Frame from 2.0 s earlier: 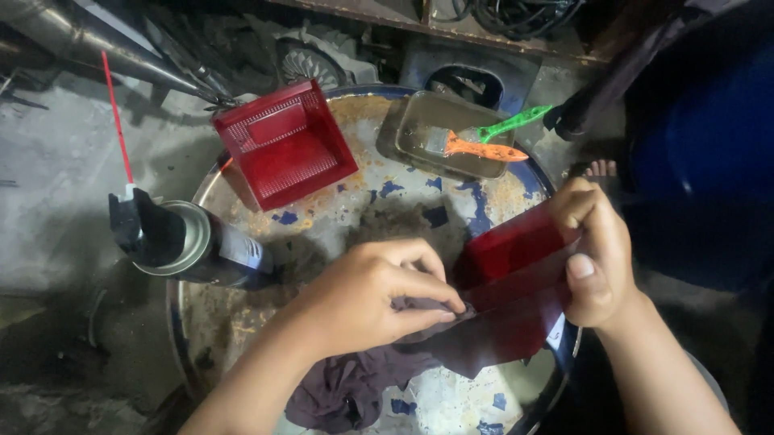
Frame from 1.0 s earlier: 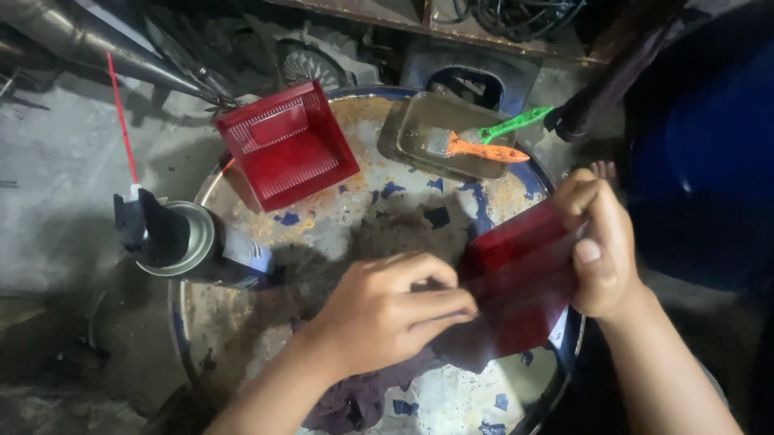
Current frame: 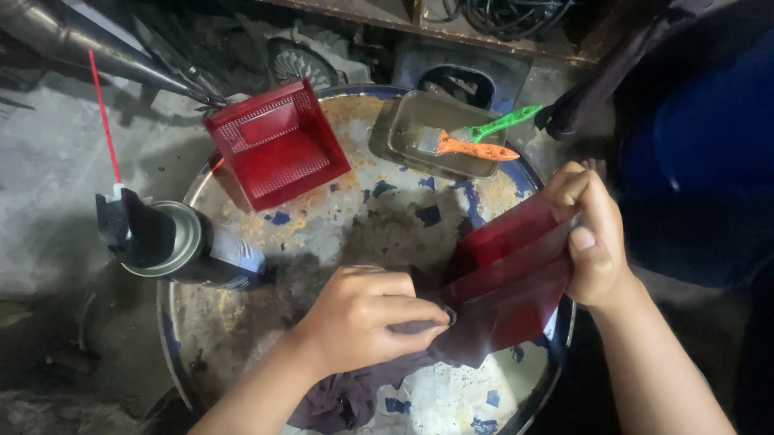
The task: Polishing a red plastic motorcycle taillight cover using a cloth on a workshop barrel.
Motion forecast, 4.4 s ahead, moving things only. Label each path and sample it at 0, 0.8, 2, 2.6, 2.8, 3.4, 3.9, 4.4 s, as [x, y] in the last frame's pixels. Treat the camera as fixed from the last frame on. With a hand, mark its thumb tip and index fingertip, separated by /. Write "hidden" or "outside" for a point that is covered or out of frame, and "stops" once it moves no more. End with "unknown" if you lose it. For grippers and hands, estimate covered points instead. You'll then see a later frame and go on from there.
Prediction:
red plastic taillight cover: [505, 280] [510, 269] [508, 272] [504, 279] [504, 283] [498, 286] [493, 299] [487, 252]
dark purple cloth: [357, 387] [366, 392] [361, 388] [369, 368] [374, 374] [362, 384] [364, 387] [375, 367]
left hand: [445, 320]/[444, 319] [431, 329]/[439, 336] [449, 320]/[448, 310] [431, 279]/[419, 272] [460, 287]/[451, 260] [462, 294]/[443, 286] [479, 311]/[461, 306] [430, 259]/[427, 269]
right hand: [582, 231]/[560, 222] [589, 208]/[566, 202] [580, 216]/[558, 209] [584, 222]/[557, 215] [575, 234]/[548, 225] [557, 257]/[542, 241] [522, 299]/[528, 266] [464, 318]/[577, 175]

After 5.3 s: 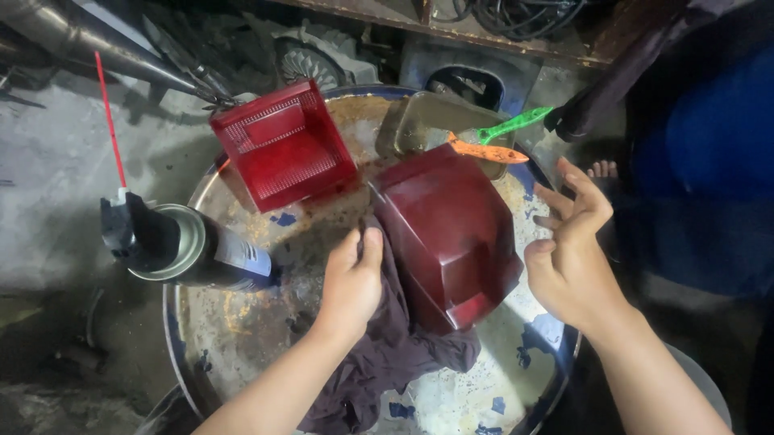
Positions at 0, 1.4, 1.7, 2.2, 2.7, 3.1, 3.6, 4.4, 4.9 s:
red plastic taillight cover: [447, 236] [501, 265] [517, 306] [522, 334] [521, 334] [521, 335] [520, 338] [512, 278] [514, 270]
dark purple cloth: [385, 350] [353, 321] [363, 318] [372, 317] [374, 318] [374, 318] [374, 319] [370, 359] [372, 360]
left hand: [371, 228]/[388, 241] [453, 319]/[459, 327] [460, 366]/[459, 363] [443, 396]/[450, 381] [443, 393]/[449, 382] [444, 395]/[450, 384] [441, 397]/[452, 385] [361, 277]/[387, 276] [382, 277]/[393, 281]
right hand: [526, 233]/[559, 179] [610, 178]/[574, 165] [569, 175]/[544, 185] [528, 242]/[497, 217] [525, 246]/[496, 223] [524, 246]/[495, 223] [525, 252]/[499, 214] [579, 213]/[585, 155] [578, 205]/[589, 159]

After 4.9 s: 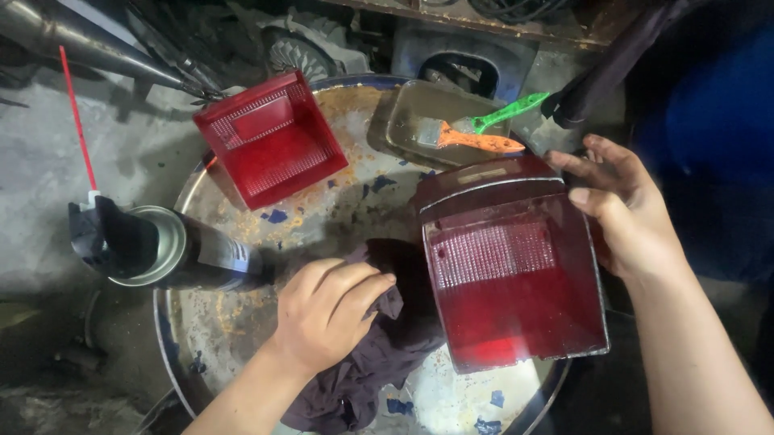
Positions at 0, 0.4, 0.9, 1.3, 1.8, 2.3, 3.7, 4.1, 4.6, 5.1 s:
red plastic taillight cover: [510, 263] [505, 255] [499, 242] [495, 231] [490, 215] [470, 251] [494, 244] [485, 259] [480, 261] [460, 264]
dark purple cloth: [365, 360] [369, 368] [362, 378] [375, 363] [374, 353] [360, 365] [376, 342] [372, 365] [370, 372] [380, 363]
left hand: [374, 275]/[386, 279] [397, 294]/[409, 291] [434, 345]/[405, 313] [403, 290]/[383, 316] [406, 289]/[392, 256] [388, 275]/[394, 271] [383, 238]/[377, 227] [413, 275]/[412, 260] [436, 263]/[440, 259] [410, 295]/[395, 294]
right hand: [575, 196]/[587, 147] [573, 188]/[588, 147] [570, 181]/[594, 142] [575, 179]/[605, 140] [580, 180]/[620, 136] [547, 225]/[585, 142] [520, 240]/[580, 130] [490, 260]/[531, 143] [473, 254]/[517, 154] [474, 249]/[493, 167]

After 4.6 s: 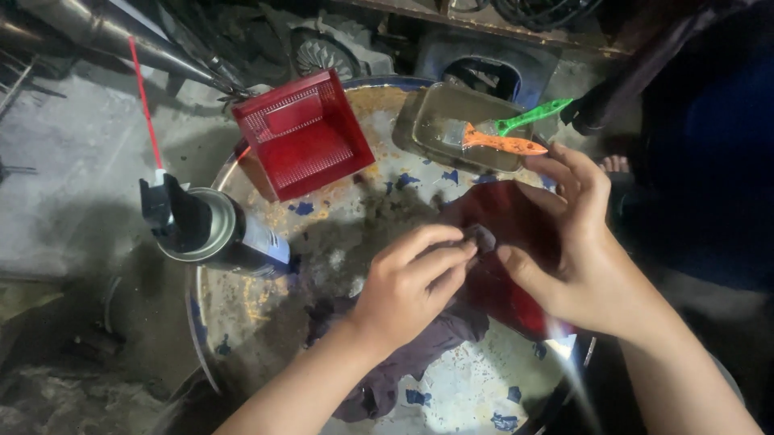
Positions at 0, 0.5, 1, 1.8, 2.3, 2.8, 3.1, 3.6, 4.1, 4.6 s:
red plastic taillight cover: [510, 254] [490, 256] [503, 257] [498, 259] [488, 258] [491, 258] [488, 258] [491, 258] stops
dark purple cloth: [399, 356] [399, 354] [403, 354] [398, 358] [393, 352] [397, 349] [387, 348] [386, 342] [387, 344] [389, 338]
left hand: [465, 256]/[469, 252] [431, 290]/[416, 289] [458, 254]/[471, 246] [459, 257]/[465, 252] [417, 284]/[413, 280] [438, 271]/[445, 255] [418, 289]/[433, 263] [375, 288]/[406, 253] [394, 304]/[391, 274] [417, 262]/[403, 275]
right hand: [503, 247]/[551, 152] [503, 242]/[528, 163] [503, 246]/[527, 166] [501, 246]/[526, 168] [503, 244]/[524, 166] [502, 245]/[527, 167] [500, 246]/[524, 172] [503, 245]/[532, 168] [502, 245]/[532, 166] [510, 243]/[542, 161]

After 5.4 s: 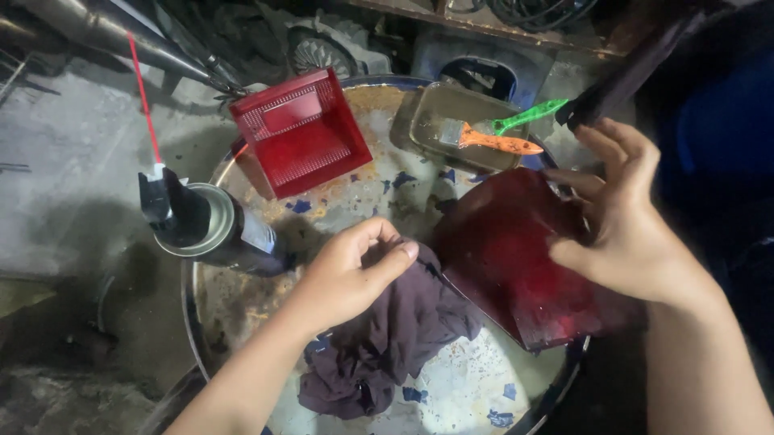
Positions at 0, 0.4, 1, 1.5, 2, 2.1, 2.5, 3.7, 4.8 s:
red plastic taillight cover: [522, 257] [534, 269] [533, 259] [506, 249] [516, 242] [517, 245] [520, 246] [494, 247] [494, 250]
dark purple cloth: [387, 329] [377, 357] [387, 368] [409, 331] [420, 320] [418, 318] [414, 323] [403, 342] [406, 341]
left hand: [412, 247]/[395, 264] [411, 323]/[390, 327] [416, 330]/[403, 330] [435, 250]/[433, 243] [437, 223]/[437, 217] [432, 220]/[429, 213] [436, 226]/[433, 222] [413, 273]/[419, 256] [417, 275]/[418, 260]
right hand: [549, 240]/[597, 136] [567, 232]/[614, 133] [568, 221]/[618, 125] [523, 244]/[568, 147] [515, 241]/[568, 142] [532, 230]/[574, 140] [528, 220]/[574, 124] [474, 298]/[525, 141] [478, 304]/[525, 147]

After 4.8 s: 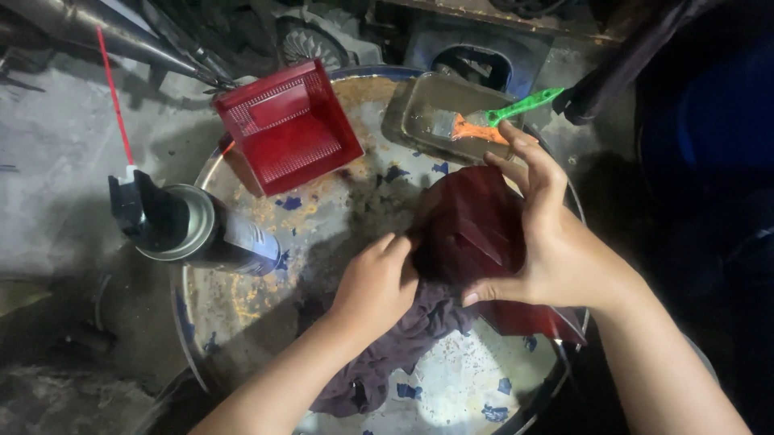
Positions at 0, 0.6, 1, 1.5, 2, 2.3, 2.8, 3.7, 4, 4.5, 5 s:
red plastic taillight cover: [484, 248] [490, 247] [494, 249] [490, 249] [487, 248] [491, 248] [491, 247] [490, 246] [492, 247] [485, 248] [501, 247]
dark purple cloth: [399, 338] [400, 350] [398, 349] [392, 347] [382, 325] [385, 314] [385, 317] [403, 339] [395, 339] [399, 347] [376, 312]
left hand: [409, 272]/[411, 256] [437, 246]/[453, 207] [451, 241]/[464, 224] [438, 232]/[447, 221] [420, 234]/[436, 232] [396, 230]/[405, 196] [404, 251]/[396, 182] [441, 251]/[416, 194] [434, 264]/[433, 218] [424, 279]/[412, 213] [448, 276]/[425, 208]
right hand: [468, 302]/[514, 141] [465, 302]/[528, 137] [474, 318]/[531, 136] [477, 316]/[536, 139] [472, 302]/[533, 137] [471, 302]/[534, 139] [475, 300]/[536, 137] [474, 305]/[535, 135] [467, 302]/[529, 138] [469, 303]/[528, 138] [470, 307]/[535, 138]

